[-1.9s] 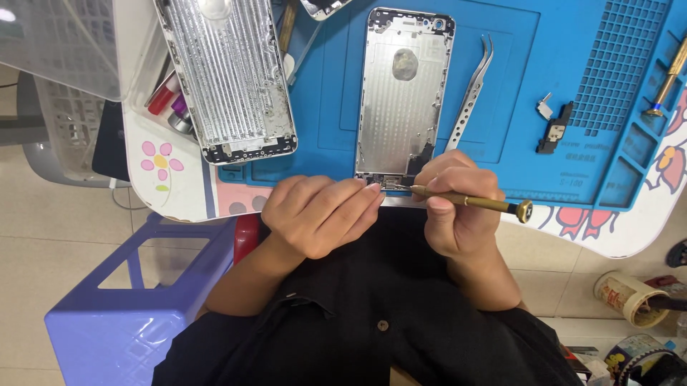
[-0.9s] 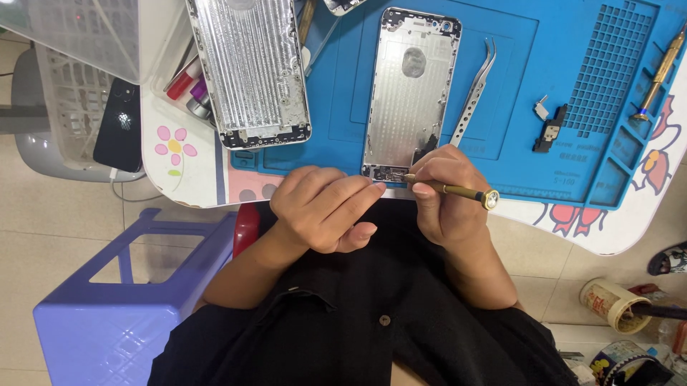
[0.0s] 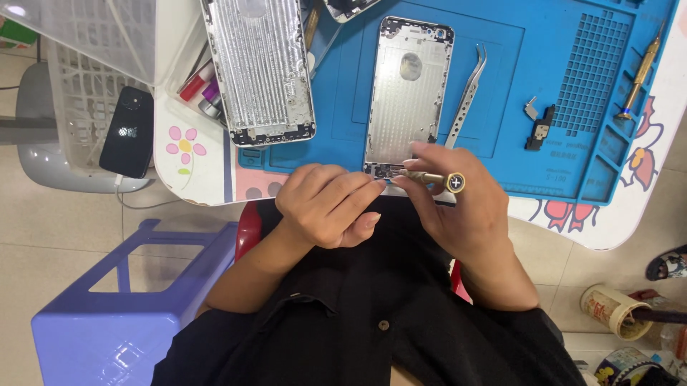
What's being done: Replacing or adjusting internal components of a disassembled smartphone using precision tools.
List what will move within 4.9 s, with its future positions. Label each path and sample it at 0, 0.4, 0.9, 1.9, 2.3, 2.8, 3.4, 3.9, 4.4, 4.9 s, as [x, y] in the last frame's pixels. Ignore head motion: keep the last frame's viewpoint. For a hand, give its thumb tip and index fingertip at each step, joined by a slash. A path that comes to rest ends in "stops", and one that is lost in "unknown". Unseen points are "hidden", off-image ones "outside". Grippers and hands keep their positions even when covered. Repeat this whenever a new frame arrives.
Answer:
gold precision screwdriver: [432, 178] [408, 177] hidden hidden hidden [550, 212] [615, 163] [607, 119] [607, 117] [614, 164]
black phone speaker module: [540, 129] [540, 129] [540, 129] [540, 129] [540, 129] [540, 129] [540, 129] [540, 129] [540, 129] [549, 143]
left hand: [381, 211]/[378, 177] [378, 210]/[378, 176] [377, 213]/[379, 178] [378, 209]/[378, 174] [382, 206]/[381, 176] [381, 195]/[383, 182] [456, 167]/[466, 156] [448, 166]/[459, 152] [459, 172]/[471, 152] [459, 188]/[472, 174]
right hand: [399, 176]/[418, 144] [404, 183]/[414, 160] [406, 187]/[416, 177] [414, 189]/[419, 181] [417, 195]/[432, 192] [547, 204]/[553, 209] [613, 170]/[606, 161] [538, 143]/[588, 115] [531, 143]/[582, 124] [554, 168]/[599, 155]

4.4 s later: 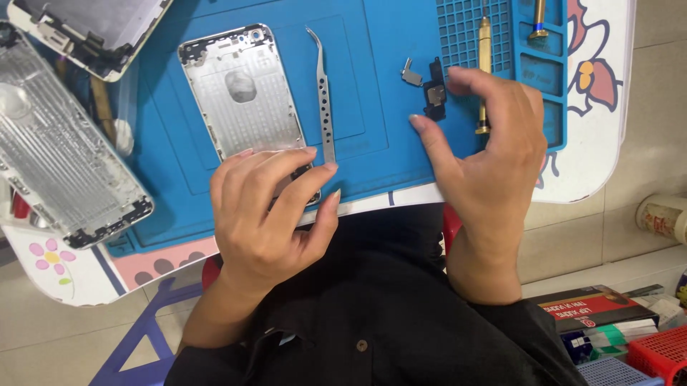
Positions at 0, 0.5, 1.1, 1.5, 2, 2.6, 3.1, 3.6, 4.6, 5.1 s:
gold precision screwdriver: [484, 66] [506, 122] [525, 152] [455, 254] [388, 310] [388, 313] [377, 308] [373, 306] [548, 172] [550, 142]
black phone speaker module: [435, 91] [444, 114] [454, 133] [394, 262] [359, 339] [353, 328] [350, 322] [344, 319] [467, 171] [469, 150]
left hand: [332, 190]/[326, 167] [328, 211]/[323, 197] [325, 317]/[326, 319] [331, 348]/[314, 349] [357, 385]/[342, 385] [344, 369]/[335, 372] [338, 361]/[335, 368] [331, 351]/[329, 361] [387, 171]/[383, 172] [406, 141]/[403, 134]
right hand: [419, 123]/[454, 86] [451, 145]/[479, 121] [471, 169]/[496, 163] [426, 288]/[445, 276] [384, 351]/[382, 334] [373, 346]/[380, 349] [371, 340]/[367, 337] [364, 339]/[365, 333] [498, 192]/[531, 189] [500, 166]/[535, 157]

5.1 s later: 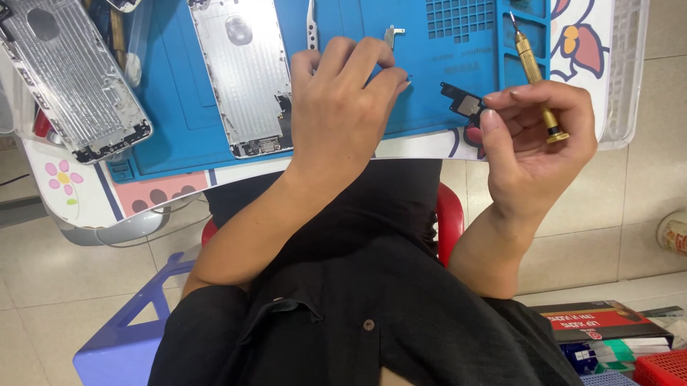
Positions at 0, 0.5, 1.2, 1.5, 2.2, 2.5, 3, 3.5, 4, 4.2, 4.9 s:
gold precision screwdriver: [536, 80] [526, 94] [379, 93] [346, 102] [330, 102] [355, 111] [364, 123] [369, 137] [349, 102] [337, 102] [339, 101]
black phone speaker module: [464, 103] [459, 115] [328, 120] [298, 113] [293, 105] [294, 107] [305, 119] [309, 119] [302, 116] [306, 121] [311, 121]
left hand: [400, 84]/[396, 77] [377, 106]/[383, 90] [271, 155]/[291, 113] [285, 136]/[279, 93] [290, 132]/[285, 76] [293, 139]/[283, 85] [313, 146]/[295, 102] [316, 148]/[306, 98] [310, 146]/[300, 96] [311, 144]/[301, 96] [303, 139]/[303, 92]
right hand: [490, 109]/[521, 97] [482, 122]/[515, 111] [351, 125]/[362, 105] [322, 126]/[322, 110] [313, 131]/[309, 110] [337, 149]/[336, 126] [353, 165]/[351, 147] [367, 185]/[362, 164] [347, 140]/[334, 121] [343, 130]/[325, 118] [339, 129]/[326, 116]

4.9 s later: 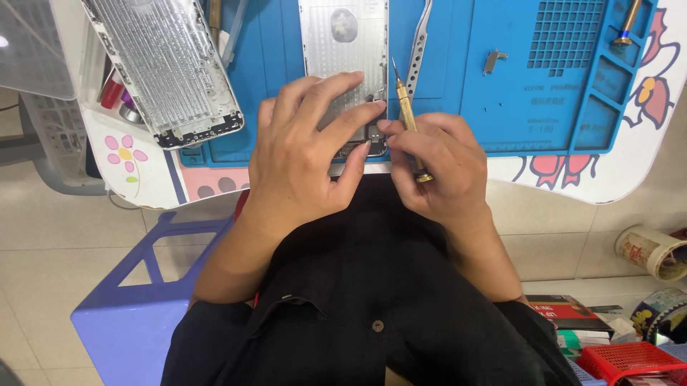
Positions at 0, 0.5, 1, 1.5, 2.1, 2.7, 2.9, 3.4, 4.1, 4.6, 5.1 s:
gold precision screwdriver: [408, 118] [403, 119] [404, 119] [405, 120] [647, 104] [544, 42] [542, 42] [538, 47] [531, 49] [582, 60] [430, 146]
small silver metal bracket: [493, 61] [493, 61] [493, 61] [493, 61] [493, 61] [493, 62] [488, 68] [489, 67] [483, 75] [495, 77] [409, 144]
left hand: [362, 149]/[377, 105] [360, 142]/[371, 99] [363, 145]/[375, 101] [368, 148]/[376, 109] [370, 154]/[381, 116] [372, 153]/[376, 126] [372, 154]/[379, 125] [371, 152]/[380, 119] [374, 156]/[379, 108] [375, 153]/[368, 125] [379, 151]/[369, 131]
right hand: [396, 142]/[396, 134] [390, 143]/[391, 130] [387, 140]/[391, 129] [397, 140]/[391, 131] [630, 103]/[598, 107] [502, 73]/[521, 70] [506, 68]/[523, 67] [505, 81]/[519, 74] [496, 87]/[516, 78] [512, 89]/[549, 101] [419, 152]/[429, 146]

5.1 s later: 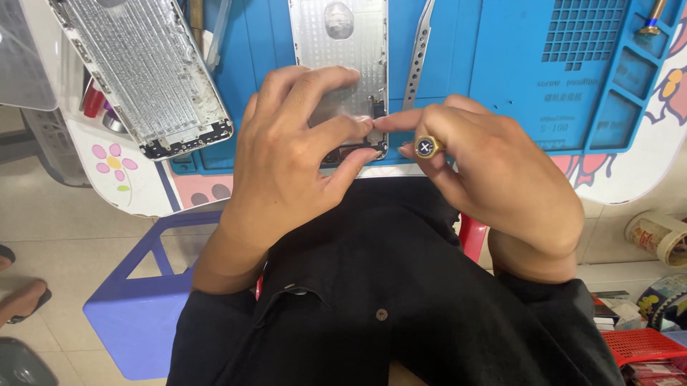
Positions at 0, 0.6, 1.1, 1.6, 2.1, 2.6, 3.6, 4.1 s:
gold precision screwdriver: [428, 148] [427, 145] [437, 124] [436, 126] [440, 121] [429, 138] [408, 175] [408, 175]
small silver metal bracket: [406, 145] [406, 145] [404, 153] [404, 144] [408, 140] [363, 129] [352, 118] [357, 117]
left hand: [373, 153]/[361, 133] [383, 168]/[382, 158] [396, 163]/[391, 150] [391, 150]/[393, 144] [392, 157]/[397, 139] [359, 137]/[350, 122] [335, 137]/[341, 116] [348, 124]/[352, 105]
right hand: [417, 154]/[426, 149] [412, 151]/[436, 154] [414, 150]/[449, 152] [413, 146]/[452, 157] [409, 146]/[423, 151] [410, 148]/[393, 139] [374, 147]/[418, 172] [373, 148]/[418, 172]

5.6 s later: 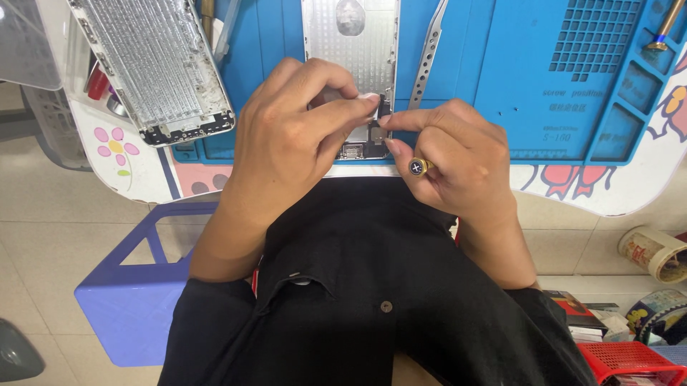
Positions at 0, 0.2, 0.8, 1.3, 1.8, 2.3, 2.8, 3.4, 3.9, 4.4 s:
gold precision screwdriver: [420, 166] [419, 166] [420, 171] [418, 170] [420, 170] [417, 170] [410, 148] [419, 113] [400, 134] [634, 178]
right hand: [387, 139]/[434, 167] [388, 138]/[433, 166] [389, 140]/[433, 168] [388, 141]/[432, 169] [389, 138]/[433, 167] [390, 140]/[431, 167] [384, 136]/[425, 149] [429, 121]/[421, 120] [413, 114]/[417, 122] [555, 138]/[579, 162]

